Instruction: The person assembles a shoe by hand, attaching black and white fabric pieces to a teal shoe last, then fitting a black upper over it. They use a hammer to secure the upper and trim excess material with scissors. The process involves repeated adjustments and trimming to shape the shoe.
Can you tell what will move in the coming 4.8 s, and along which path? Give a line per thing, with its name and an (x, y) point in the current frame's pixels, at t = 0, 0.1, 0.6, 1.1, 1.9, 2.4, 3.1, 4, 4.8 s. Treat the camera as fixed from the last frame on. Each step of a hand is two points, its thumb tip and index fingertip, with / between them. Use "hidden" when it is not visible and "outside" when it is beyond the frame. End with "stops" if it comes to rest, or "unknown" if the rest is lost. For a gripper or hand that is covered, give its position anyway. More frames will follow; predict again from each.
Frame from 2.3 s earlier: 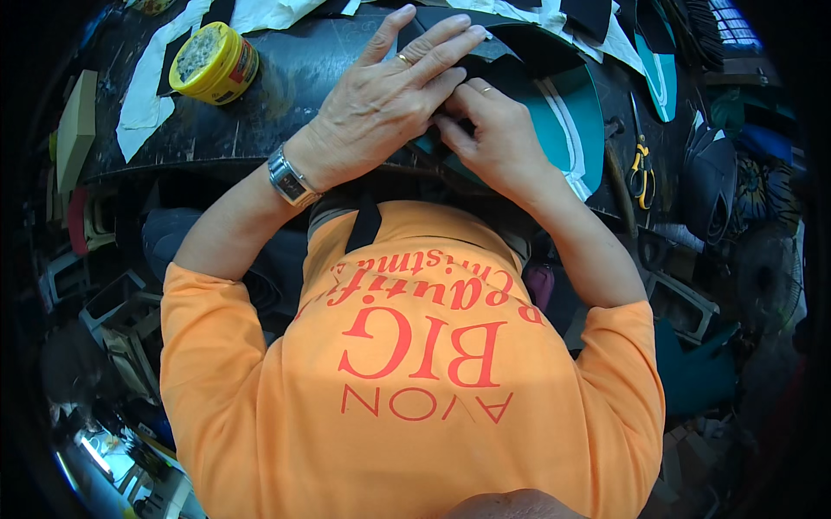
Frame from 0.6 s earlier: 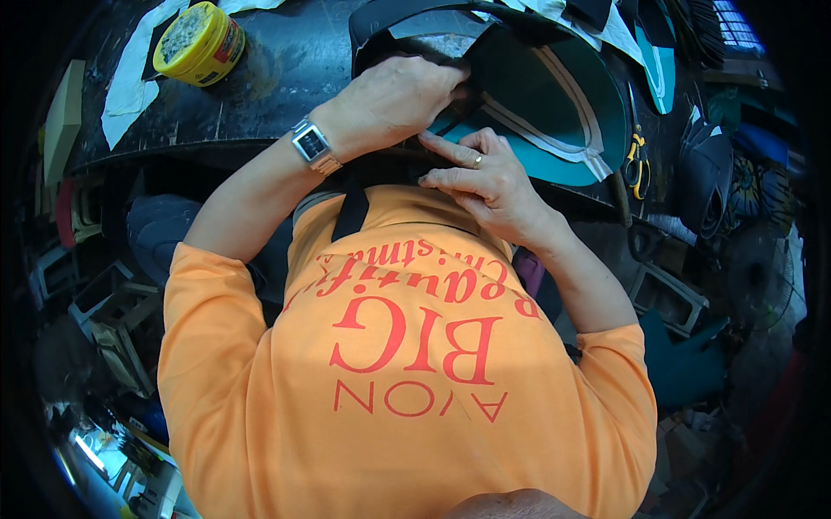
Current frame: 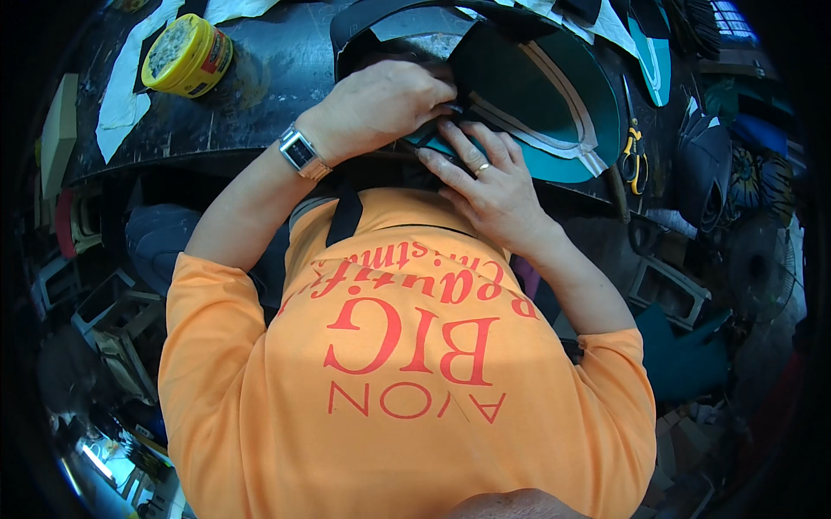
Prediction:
teal shoe upper: (513, 91) (515, 92) (514, 90) (502, 94) (502, 103) (500, 102) (497, 95) (493, 95) (488, 104)
yellow-handled scissors: (632, 138) (632, 138) (632, 138) (634, 134) (671, 145) (520, 202) (524, 187) (528, 184) (643, 119)
left hand: (438, 105)/(443, 96) (438, 108)/(445, 94) (448, 108)/(450, 86) (438, 105)/(454, 94) (439, 108)/(442, 94) (436, 97)/(440, 81) (424, 125)/(430, 112) (425, 117)/(433, 105) (447, 123)/(460, 98)
right hand: (448, 186)/(429, 157) (443, 193)/(423, 158) (475, 210)/(466, 164) (629, 152)/(644, 135) (664, 196)/(660, 143) (567, 227)/(520, 197) (549, 216)/(531, 186) (571, 201)/(530, 179) (629, 144)/(643, 113)

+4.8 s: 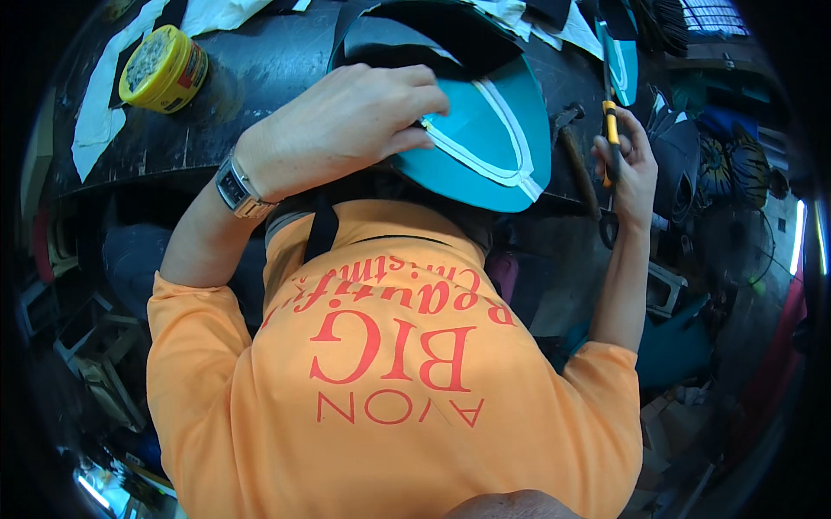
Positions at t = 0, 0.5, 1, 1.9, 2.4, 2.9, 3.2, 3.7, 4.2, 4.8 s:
teal shoe upper: (461, 114) (461, 111) (449, 117) (439, 140) (441, 143) (436, 141) stops
yellow-handled scissors: (610, 119) (591, 104) stops
left hand: (421, 134)/(433, 108) (463, 30)/(493, 18) (467, 33)/(496, 23) (459, 74)/(475, 63) (468, 79)/(476, 79) (465, 88)/(477, 80) (452, 90)/(466, 85) (453, 81)/(468, 78) (474, 69)/(476, 65) (476, 70)/(472, 67)
right hand: (598, 145)/(611, 114) (588, 121)/(608, 89) (500, 39)/(498, 18) (502, 56)/(513, 19) (495, 65)/(492, 58) (486, 81)/(482, 74) (483, 81)/(482, 73) (482, 76)/(486, 67) (584, 126)/(601, 111) (596, 138)/(611, 114)

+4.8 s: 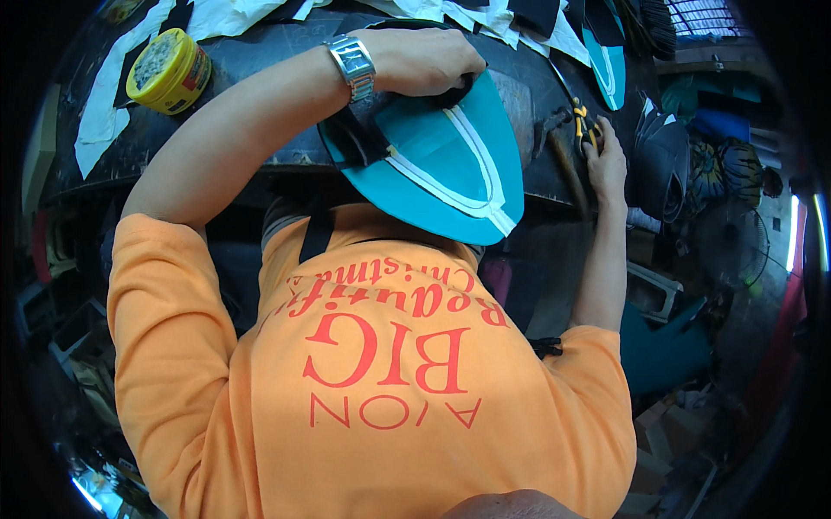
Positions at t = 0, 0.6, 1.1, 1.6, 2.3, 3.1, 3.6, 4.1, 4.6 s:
yellow-handled scissors: (579, 114) (541, 163) (515, 157) (508, 162) (587, 140) (596, 124) (608, 102) stops
left hand: (465, 77)/(461, 74) (472, 74)/(466, 71) (476, 69)/(467, 71) (466, 77)/(460, 76) (466, 279)/(492, 253) (441, 419)/(435, 361) (350, 16)/(347, 3) (325, 1)/outside outside
right hand: (586, 143)/(600, 119) (561, 204)/(568, 168) (538, 198)/(544, 160) (527, 203)/(533, 167) (589, 167)/(600, 155) (496, 13)/outside outside (476, 3)/outside outside

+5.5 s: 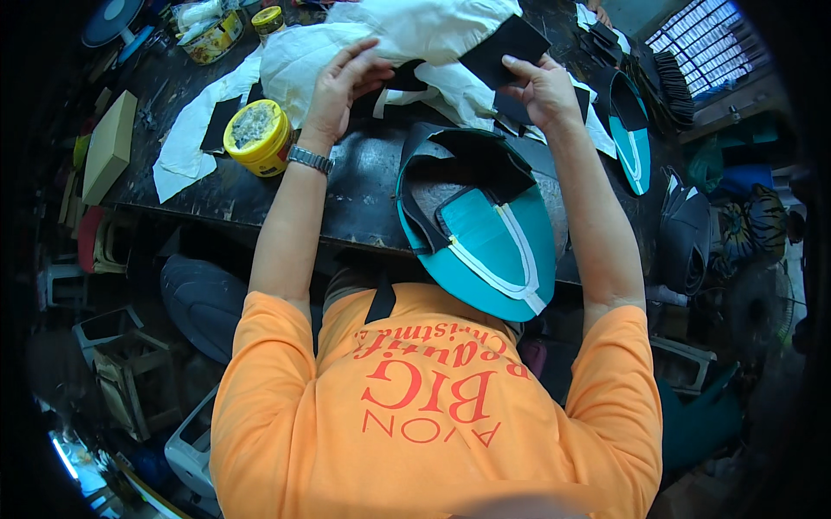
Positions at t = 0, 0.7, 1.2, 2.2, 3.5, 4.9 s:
teal shoe upper: (476, 224) (476, 224) (476, 224) (476, 224) (480, 244) (473, 212)
white lining with black patch: (448, 32) (509, 62) (451, 83) (494, 84) (509, 162) (483, 250)
white lining with black patch: (318, 58) (348, 55) stops
left hand: (372, 60)/(381, 50) (375, 93)/(361, 74) (431, 117)/(426, 59) (362, 77)/(346, 61) (436, 219)/(419, 146) (444, 239)/(463, 190)
right hand: (503, 54)/(507, 51) (553, 72)/(565, 67) (526, 101)/(510, 34) (539, 101)/(550, 79) (574, 165)/(577, 134) (527, 216)/(521, 196)

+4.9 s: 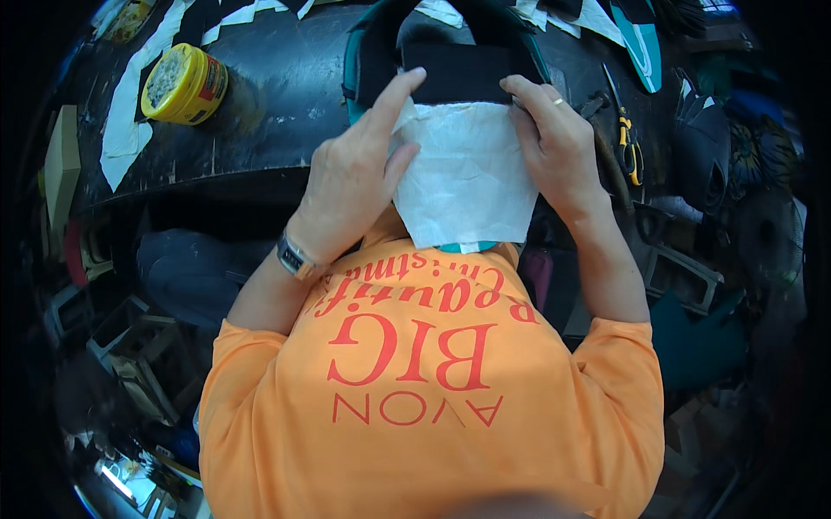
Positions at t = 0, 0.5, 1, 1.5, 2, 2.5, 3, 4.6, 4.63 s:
white lining with black patch: (461, 153) (459, 148) outside outside stops
white lining with black patch: (125, 119) (125, 119) (125, 119) (125, 119) (125, 119) (125, 119) (125, 119) (141, 92) (140, 91)
left hand: (412, 145)/(423, 78) (408, 144)/(421, 93) (373, 99)/(368, 46) (319, 29)/(314, 3) (352, 2)/outside outside outside (115, 85)/(117, 82) (114, 84)/(116, 81)
right hand: (519, 107)/(509, 82) (522, 109)/(507, 85) outside outside outside outside outside outside outside

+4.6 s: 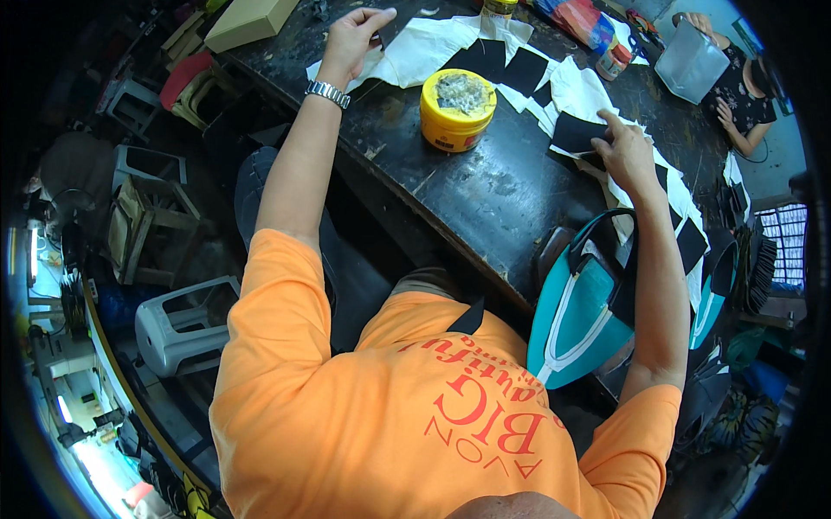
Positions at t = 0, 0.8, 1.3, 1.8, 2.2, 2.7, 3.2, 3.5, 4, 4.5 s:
white lining with black patch: (396, 52) (427, 24) (488, 35) (538, 75) (625, 194) (650, 277) (644, 286) (643, 273) (619, 321) (591, 320)
white lining with black patch: (318, 73) (318, 73) (361, 106) (357, 103) (313, 45) (585, 109) (588, 162) stops
left hand: (391, 20)/(391, 20) (439, 77)/(411, 38) (373, 89)/(361, 67) (340, 75)/(330, 69) (291, 19)/(278, 2) (609, 61)/(616, 39) (646, 232)/(651, 217) (646, 217)/(653, 200) (585, 293)/(621, 259) (555, 290)/(580, 278)
right hand: (598, 142)/(601, 113) (486, 47)/(519, 20) (574, 59)/(585, 40) (620, 86)/(634, 52) (692, 206)/(713, 168) (699, 297)/(723, 271) (694, 289)/(704, 261) (673, 279)/(684, 264) (644, 327)/(659, 286) (606, 341)/(615, 325)

